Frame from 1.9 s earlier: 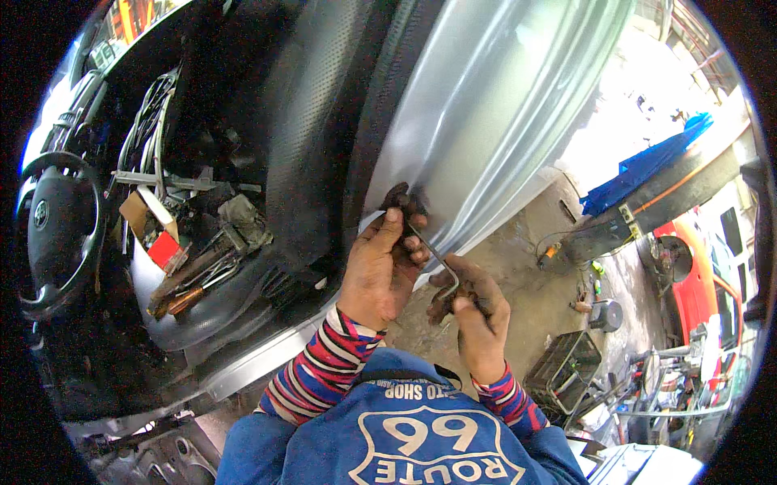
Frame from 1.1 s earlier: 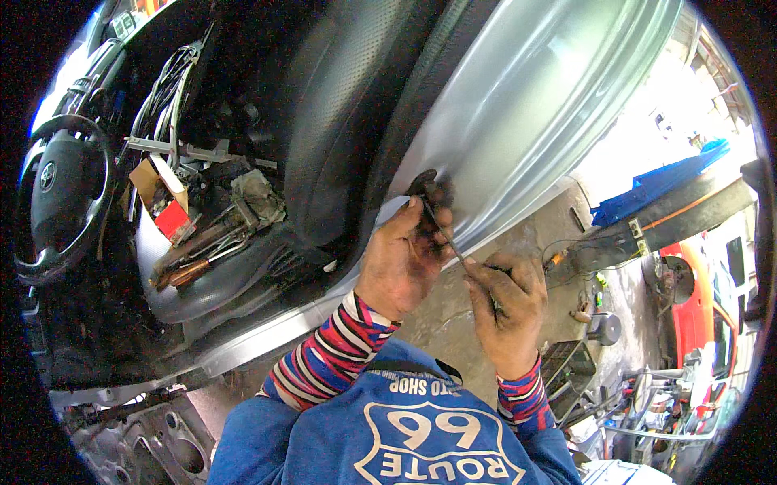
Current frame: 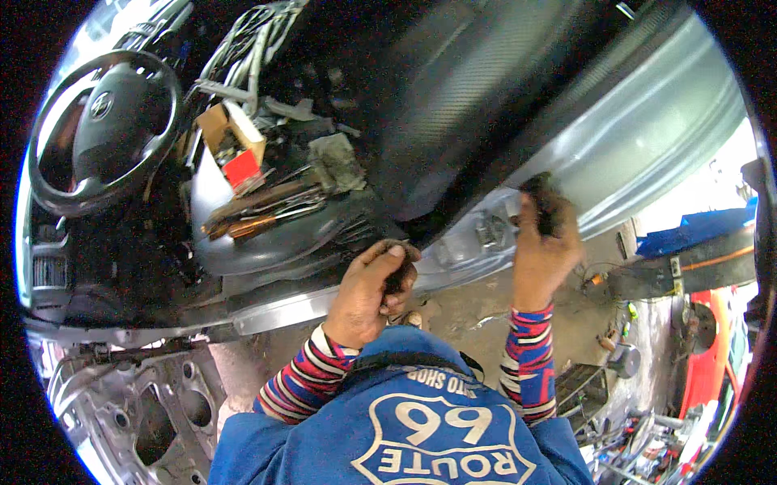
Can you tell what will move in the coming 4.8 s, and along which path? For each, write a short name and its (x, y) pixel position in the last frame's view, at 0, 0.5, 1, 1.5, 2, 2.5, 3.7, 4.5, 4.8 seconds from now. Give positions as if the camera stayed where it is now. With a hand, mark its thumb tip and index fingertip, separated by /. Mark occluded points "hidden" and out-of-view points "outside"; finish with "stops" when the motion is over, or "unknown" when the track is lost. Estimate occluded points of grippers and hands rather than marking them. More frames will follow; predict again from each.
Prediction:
left hand: (397, 249)/(411, 258) (356, 260)/(368, 265) (363, 251)/(371, 258) (363, 246)/(370, 255) (356, 246)/(362, 255) (364, 250)/(371, 258) (361, 257)/(369, 265) (412, 248)/(422, 244) (393, 241)/(395, 246)
right hand: (529, 202)/(537, 192) (535, 196)/(542, 190) (527, 200)/(537, 195) (524, 194)/(531, 198) (524, 196)/(534, 194) (526, 202)/(533, 197) (524, 207)/(539, 204) (432, 255)/(435, 249) (529, 197)/(538, 196)

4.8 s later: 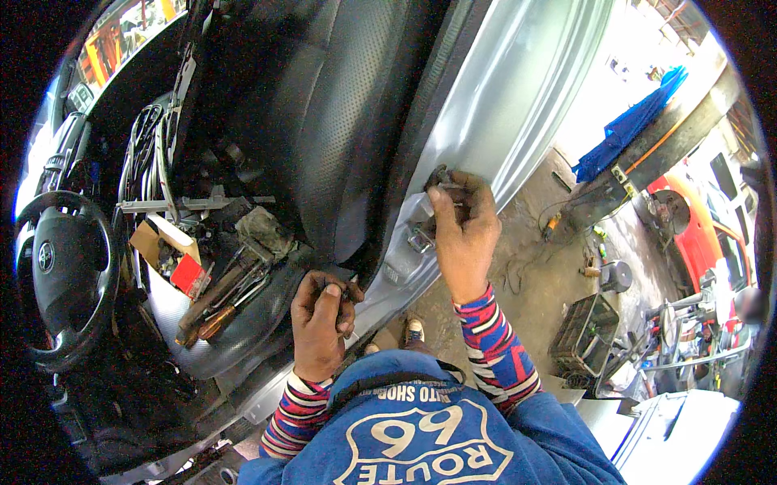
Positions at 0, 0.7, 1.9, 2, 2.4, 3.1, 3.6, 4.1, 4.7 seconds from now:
black door switch with rubber cover: (437, 178) (445, 178) (453, 177) (458, 182) (428, 201) (433, 213) (418, 208) (432, 204) (427, 208)
black wire with connector: hidden hidden hidden (442, 174) (432, 183) (429, 186) (424, 186) (429, 183) (422, 186)
left hand: (337, 286)/(341, 289) (333, 299)/(343, 297) (454, 203)/(454, 206) (456, 204)/(459, 211) (411, 210)/(421, 217) (417, 216)/(417, 215) (420, 219)/(406, 205) (434, 215)/(420, 199) (412, 220)/(413, 211)
right hand: (437, 193)/(445, 188) (455, 187)/(456, 191) (466, 182)/(468, 168) (466, 185)/(467, 168) (457, 198)/(442, 196) (446, 189)/(427, 198) (446, 186)/(426, 189) (446, 177)/(434, 180) (441, 197)/(422, 203)

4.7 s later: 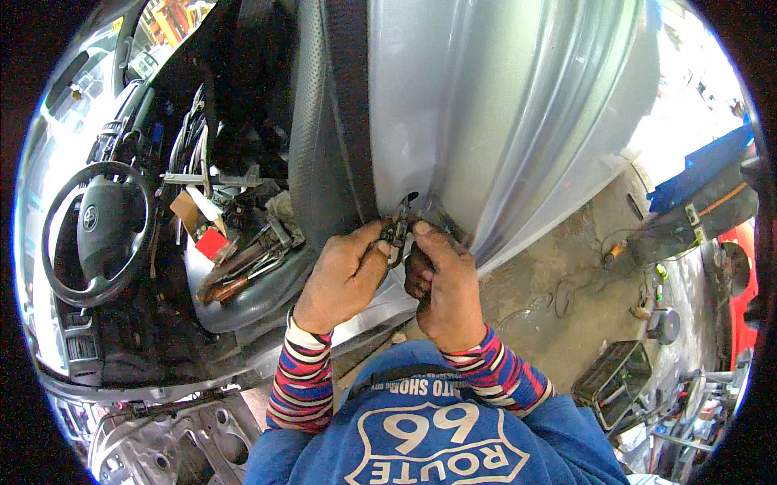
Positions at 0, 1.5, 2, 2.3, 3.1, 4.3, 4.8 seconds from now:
black door switch with rubber cover: (397, 236) (384, 234) (392, 264) (370, 265) (296, 277) (347, 268) (355, 270)
black wire with connector: (407, 207) (406, 211) hidden hidden (433, 201) (430, 208) (424, 210)
left hand: (383, 245)/(393, 233) (391, 241)/(383, 218) (389, 277)/(376, 257) (372, 277)/(361, 266) (292, 287)/(312, 263) (347, 278)/(347, 266) (356, 279)/(357, 266)
right hand: (420, 225)/(403, 227) (414, 215)/(394, 214) (436, 211)/(419, 210) (450, 197)/(439, 201) (447, 197)/(426, 204) (444, 205)/(422, 214) (440, 208)/(424, 217)

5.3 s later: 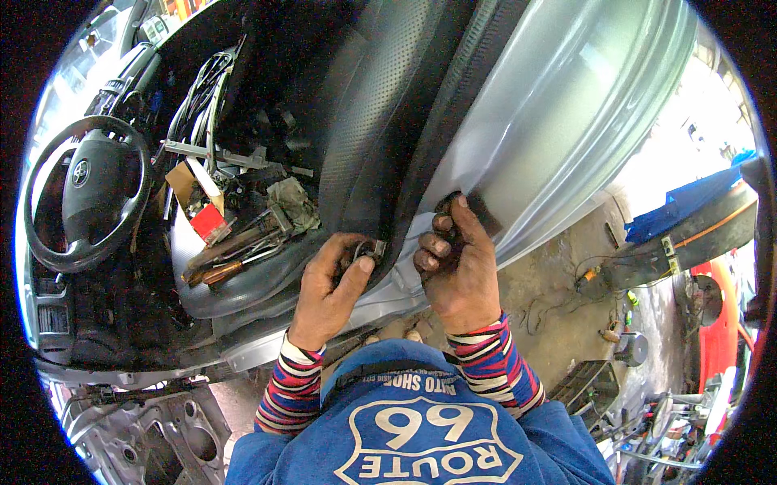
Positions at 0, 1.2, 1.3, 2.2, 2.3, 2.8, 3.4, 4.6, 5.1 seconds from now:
black door switch with rubber cover: (367, 252) (336, 260) (331, 259) (249, 266) (246, 265) hidden hidden hidden hidden
black wire with connector: (448, 202) (454, 202) (454, 203) (466, 202) (467, 200) hidden hidden (409, 230) (421, 226)
left hand: (369, 257)/(366, 250) (333, 264)/(335, 253) (330, 264)/(332, 255) (254, 267)/(252, 263) (250, 267)/(248, 264) (258, 218)/(248, 215) (270, 214)/(261, 208) (222, 241)/(219, 235) (251, 280)/(253, 270)
right hand: (463, 200)/(455, 207) (469, 208)/(456, 218) (470, 208)/(455, 220) (468, 205)/(464, 217) (468, 205)/(467, 214) (490, 205)/(503, 202) (494, 210)/(509, 206) (397, 231)/(408, 236) (412, 241)/(435, 241)

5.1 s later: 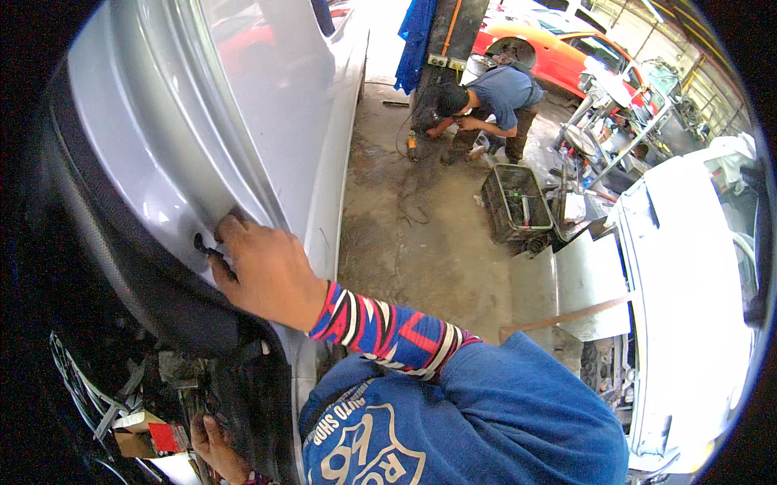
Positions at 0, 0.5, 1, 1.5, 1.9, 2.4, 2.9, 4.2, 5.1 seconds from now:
black door switch with rubber cover: hidden hidden hidden hidden (271, 334) (258, 360) (253, 363) (263, 232) hidden
black wire with connector: (208, 250) (207, 247) (207, 247) (207, 247) (207, 247) (207, 247) (207, 247) (207, 228) (224, 240)
left hand: (207, 416)/(203, 410) (249, 398)/(242, 387) (241, 397)/(235, 383) (254, 388)/(248, 380) (259, 373)/(255, 363) (257, 378)/(254, 369) (251, 387)/(247, 376) (224, 263)/(212, 254) (225, 256)/(217, 253)
right hand: (216, 265)/(230, 247) (252, 403)/(249, 387) (254, 360)/(242, 362) (269, 349)/(257, 357) (274, 320)/(258, 333) (260, 349)/(252, 341) (265, 368)/(250, 344) (229, 211)/(229, 220) (241, 253)/(229, 235)

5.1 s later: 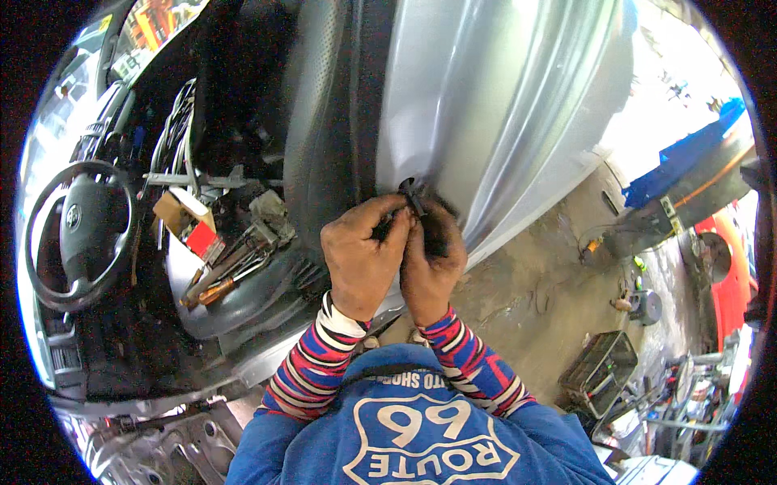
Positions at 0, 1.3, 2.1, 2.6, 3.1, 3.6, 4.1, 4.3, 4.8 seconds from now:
black wire with connector: (414, 200) (422, 185) (429, 191) (421, 189) (428, 189) (431, 186) (440, 184) (435, 183) (429, 187)
left hand: (401, 213)/(397, 202) (215, 260)/(228, 270) (226, 255)/(230, 269) (230, 258)/(234, 272) (230, 258)/(236, 270) (233, 259)/(237, 265) (217, 261)/(221, 258) (220, 249)/(219, 241) (231, 248)/(227, 246)
right hand: (414, 221)/(421, 198) (420, 191)/(414, 205) (416, 195)/(418, 207) (418, 194)/(425, 193) (422, 199)/(422, 206) (423, 193)/(426, 201) (431, 190)/(429, 195) (424, 190)/(426, 192) (415, 195)/(424, 193)

